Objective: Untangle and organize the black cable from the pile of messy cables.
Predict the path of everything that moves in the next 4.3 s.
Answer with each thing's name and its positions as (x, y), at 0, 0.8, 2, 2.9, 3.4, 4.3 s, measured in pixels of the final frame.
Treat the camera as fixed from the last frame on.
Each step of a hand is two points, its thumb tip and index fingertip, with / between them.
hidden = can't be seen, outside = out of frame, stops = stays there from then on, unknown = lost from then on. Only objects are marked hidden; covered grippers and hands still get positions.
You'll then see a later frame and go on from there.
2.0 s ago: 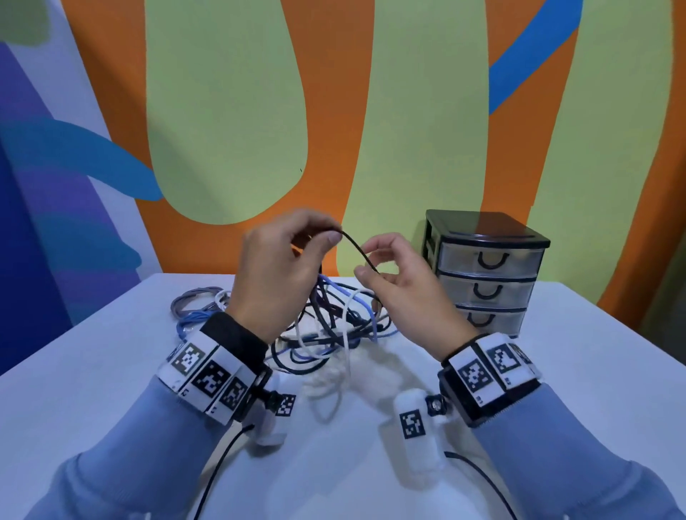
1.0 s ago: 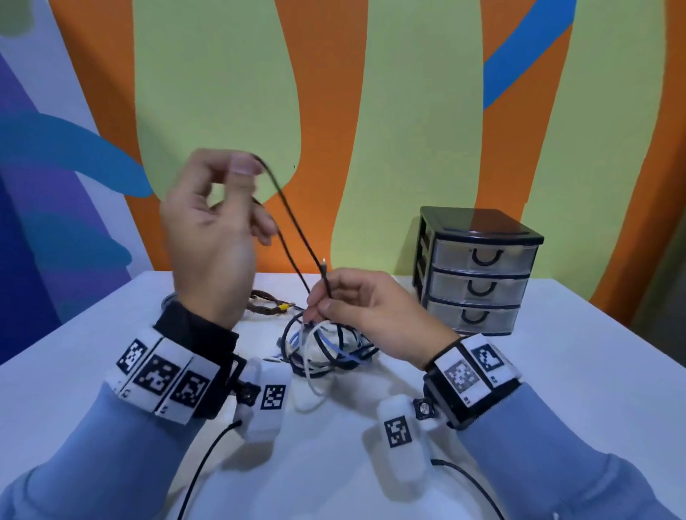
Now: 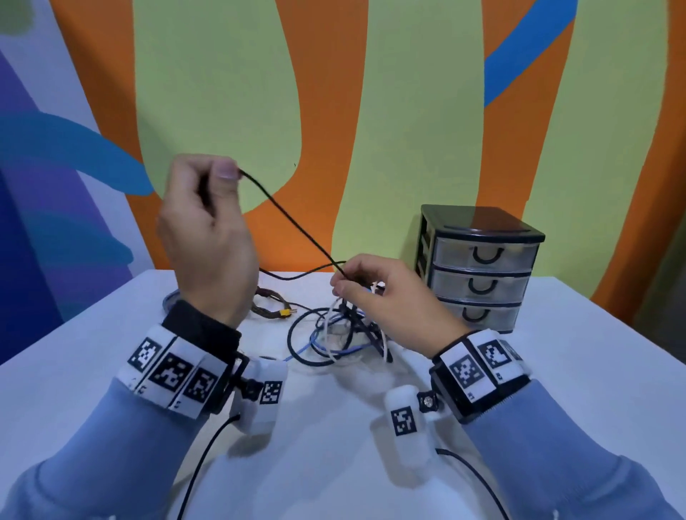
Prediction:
tangled bundle of black, blue and white cables: (338, 330) (364, 332) (332, 305) (351, 320) (344, 304) (329, 307)
left hand: (221, 156)/(236, 172) (223, 202)/(215, 222) (258, 154)/(274, 192) (344, 287)/(337, 293) (301, 198)/(296, 210) (256, 178)/(256, 194)
right hand: (341, 286)/(335, 287) (412, 279)/(385, 280) (335, 291)/(332, 292) (353, 280)/(363, 280) (361, 292)/(363, 279) (338, 284)/(347, 250)

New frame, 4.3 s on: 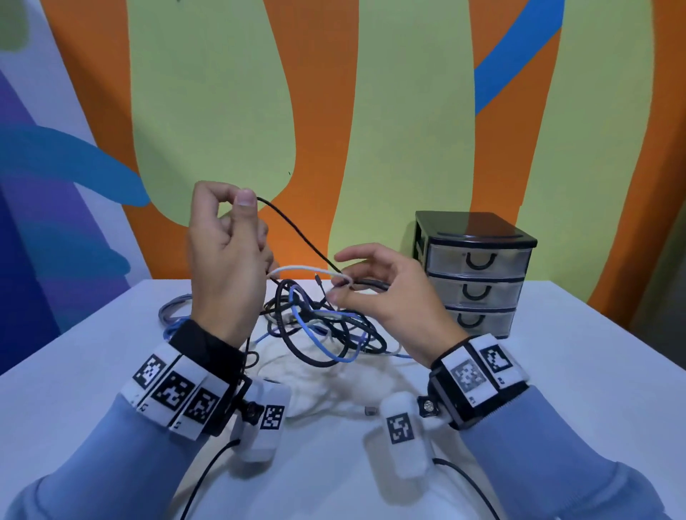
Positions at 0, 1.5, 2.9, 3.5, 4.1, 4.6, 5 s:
tangled bundle of black, blue and white cables: (322, 316) (340, 319) (339, 315) (343, 323) (340, 324) (342, 326) (339, 333)
left hand: (247, 190)/(247, 206) (318, 197)/(323, 218) (334, 268)/(331, 270) (349, 295)/(353, 283) (294, 220)/(305, 246) (295, 230)/(300, 254) (261, 190)/(278, 228)
right hand: (331, 293)/(339, 259) (352, 288)/(339, 249) (356, 277)/(355, 287) (360, 273)/(353, 282) (389, 267)/(383, 276) (395, 262)/(390, 271) (370, 263)/(378, 258)

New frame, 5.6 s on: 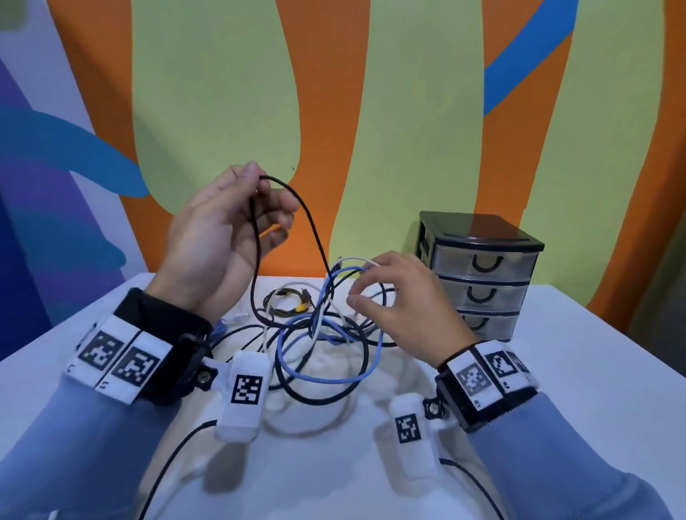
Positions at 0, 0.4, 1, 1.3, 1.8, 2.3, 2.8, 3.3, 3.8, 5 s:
tangled bundle of black, blue and white cables: (325, 338) (327, 354) (338, 334) (336, 333) (337, 300) (343, 326) (351, 308) (370, 294) (390, 302) (353, 319)
left hand: (255, 171)/(260, 189) (283, 175)/(288, 191) (297, 235)/(331, 210) (344, 255)/(337, 265) (244, 163)/(252, 179) (340, 262)/(332, 290) (326, 316)/(307, 305) (303, 263)/(275, 280) (292, 257)/(264, 269) (321, 276)/(336, 268)
right hand: (346, 297)/(350, 297) (347, 293)/(329, 294) (349, 285)/(336, 279) (343, 284)/(357, 276) (363, 287)/(360, 279) (346, 288)/(340, 296) (341, 282)/(349, 252) (372, 288)/(375, 224) (370, 270)/(391, 295) (358, 298)/(357, 290)

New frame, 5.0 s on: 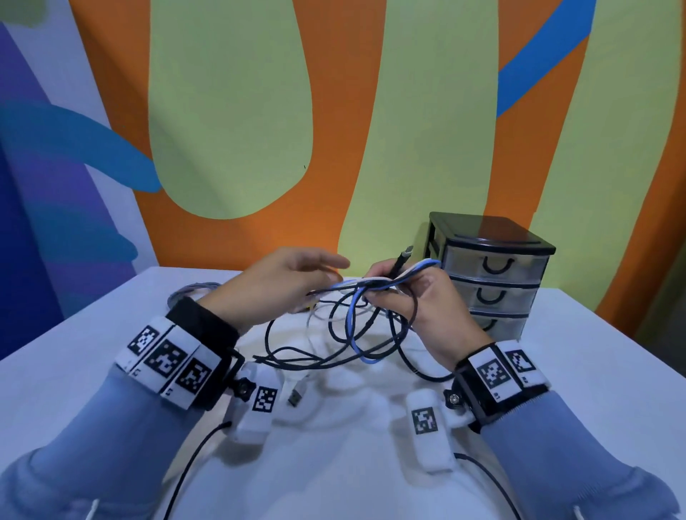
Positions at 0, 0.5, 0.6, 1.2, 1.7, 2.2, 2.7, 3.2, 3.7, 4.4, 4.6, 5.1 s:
tangled bundle of black, blue and white cables: (364, 316) (371, 312) (370, 311) (387, 295) (385, 291) (386, 295) (391, 302) (385, 301) (378, 297) (390, 300) (395, 305) (390, 302)
left hand: (334, 273)/(349, 266) (356, 303)/(352, 282) (349, 294)/(354, 279) (307, 235)/(322, 240) (282, 193)/(302, 233) (275, 239)/(280, 194) (350, 322)/(338, 307) (347, 282)/(331, 298) (327, 248)/(312, 261) (345, 273)/(353, 267) (357, 287)/(357, 284) (337, 280)/(339, 274)
right hand: (370, 296)/(370, 287) (364, 296)/(370, 285) (367, 295)/(371, 284) (393, 275)/(402, 270) (394, 272)/(406, 264) (405, 286)/(405, 267) (412, 286)/(401, 281) (381, 244)/(419, 286) (373, 261)/(427, 298) (383, 249)/(425, 287) (369, 263)/(407, 286) (389, 264)/(394, 276)

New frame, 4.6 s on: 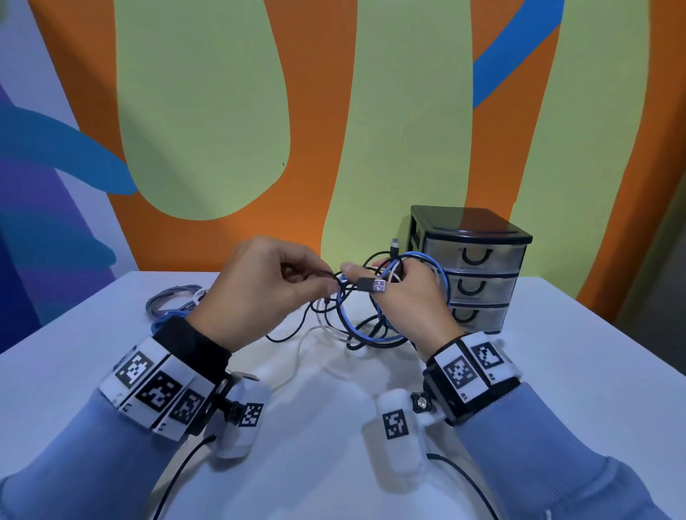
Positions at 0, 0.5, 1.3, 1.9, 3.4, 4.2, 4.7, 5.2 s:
tangled bundle of black, blue and white cables: (373, 300) (367, 298) (366, 302) (364, 300) (337, 330) (331, 326) (357, 318) (365, 317)
left hand: (334, 284)/(333, 281) (313, 278)/(314, 271) (321, 290)/(325, 284) (307, 289)/(298, 311) (339, 269)/(338, 287) (266, 228)/(289, 227) (213, 205)/(239, 204) (200, 183)/(215, 177)
right hand: (345, 259)/(386, 281) (365, 259)/(373, 272) (338, 292)/(372, 228) (342, 285)/(368, 229) (347, 324)/(323, 248) (323, 268)/(316, 300) (345, 285)/(334, 301) (370, 300)/(347, 286)

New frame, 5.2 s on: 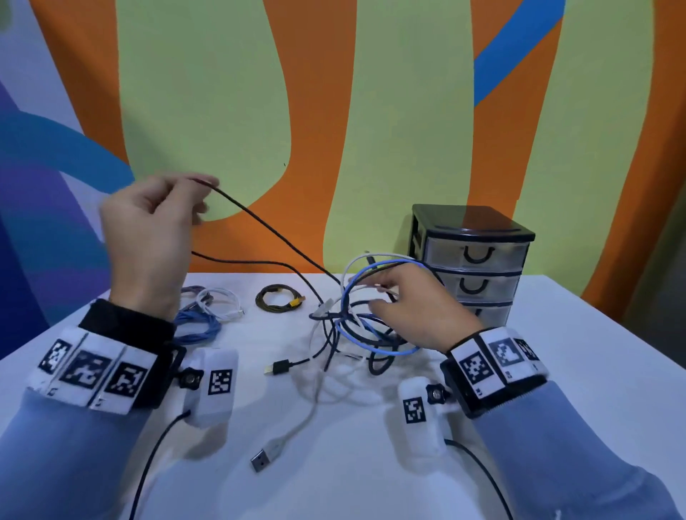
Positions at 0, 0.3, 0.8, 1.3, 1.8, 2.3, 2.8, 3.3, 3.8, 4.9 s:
tangled bundle of black, blue and white cables: (367, 316) (353, 321) (343, 311) (351, 298) (351, 293) (355, 290) (353, 284) (372, 294) (376, 301) (394, 297)
left hand: (201, 185)/(216, 178) (234, 233)/(235, 182) (339, 275)/(331, 291) (294, 211)/(288, 228) (257, 186)/(254, 215) (264, 198)/(270, 233) (315, 273)/(318, 263) (207, 187)/(207, 194) (223, 246)/(214, 271) (243, 195)/(252, 196)
right hand: (372, 300)/(348, 285) (345, 302)/(336, 301) (324, 301)/(323, 270) (340, 264)/(356, 288) (372, 246)/(382, 269) (384, 241)/(386, 265) (365, 240)/(357, 251) (373, 273)/(375, 262) (395, 280)/(382, 258) (397, 275)/(382, 267)

